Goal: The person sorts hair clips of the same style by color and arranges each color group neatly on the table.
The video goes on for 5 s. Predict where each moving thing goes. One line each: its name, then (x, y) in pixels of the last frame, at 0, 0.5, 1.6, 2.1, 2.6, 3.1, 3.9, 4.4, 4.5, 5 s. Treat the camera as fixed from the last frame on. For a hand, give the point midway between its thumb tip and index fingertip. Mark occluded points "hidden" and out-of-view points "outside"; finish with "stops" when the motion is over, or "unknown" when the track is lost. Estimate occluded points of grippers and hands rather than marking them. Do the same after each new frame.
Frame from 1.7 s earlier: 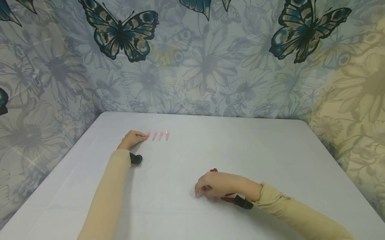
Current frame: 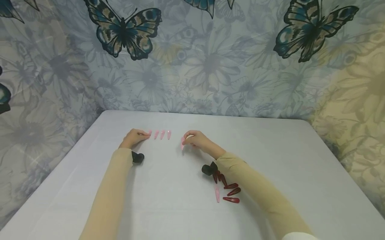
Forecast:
pink snap hair clip: (183, 143) (178, 137) (176, 134) stops
right hand: (188, 142) (185, 135) (182, 134) (183, 132) (191, 134) (199, 146) (221, 189) (225, 194) (224, 195) (222, 198)

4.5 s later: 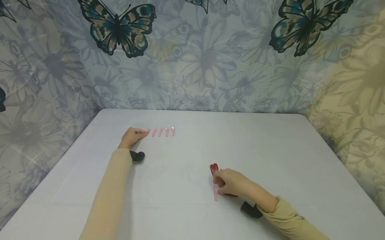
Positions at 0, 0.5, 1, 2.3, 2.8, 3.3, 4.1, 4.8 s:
pink snap hair clip: (216, 191) (215, 188) (216, 188) (196, 140) (188, 133) (183, 132) stops
right hand: (222, 191) (220, 194) (220, 189) (200, 139) (192, 132) (188, 131) stops

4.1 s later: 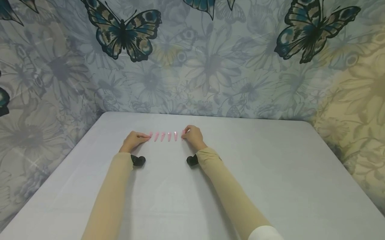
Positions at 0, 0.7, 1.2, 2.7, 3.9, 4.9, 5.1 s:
dark red snap hair clip: (216, 178) (216, 178) (216, 178) (216, 178) (210, 177) (180, 167) (165, 161)
left hand: (153, 138) (154, 138) (152, 136) (214, 167) (215, 174) (186, 162) (171, 156)
right hand: (188, 136) (189, 135) (198, 129) (224, 172) stops

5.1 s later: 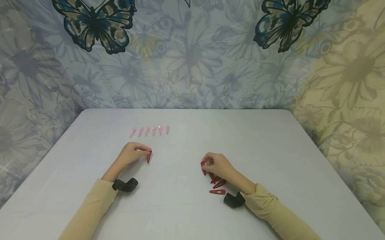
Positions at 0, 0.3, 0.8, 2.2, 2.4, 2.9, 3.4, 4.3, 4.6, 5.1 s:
dark red snap hair clip: (149, 157) (134, 150) (127, 149) (128, 148) stops
dark red snap hair clip: (203, 168) (203, 169) (203, 168) (201, 164) (193, 162) (157, 150) (139, 144) (135, 145) stops
left hand: (155, 151) (139, 145) (133, 145) (132, 149) stops
right hand: (208, 166) (208, 167) (208, 166) (206, 162) (199, 158) (164, 148) (146, 143) (142, 143) stops

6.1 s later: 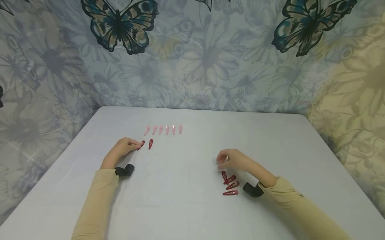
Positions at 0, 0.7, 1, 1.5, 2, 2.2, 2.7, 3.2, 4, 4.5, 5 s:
dark red snap hair clip: (225, 177) (224, 176) (223, 174) (222, 171) (210, 157) (202, 151) (182, 145) (163, 143) (157, 143) stops
right hand: (223, 166) (228, 174) (228, 174) (227, 169) (214, 156) (206, 150) (187, 144) (169, 142) (163, 142) stops

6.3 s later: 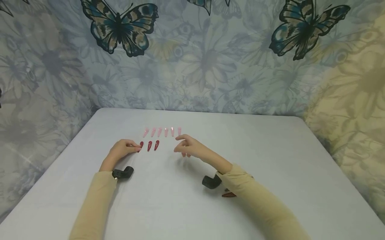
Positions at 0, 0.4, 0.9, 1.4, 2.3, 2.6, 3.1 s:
right hand: (180, 145) (198, 153) (222, 165) (239, 184) (233, 182) (232, 181) (229, 176)

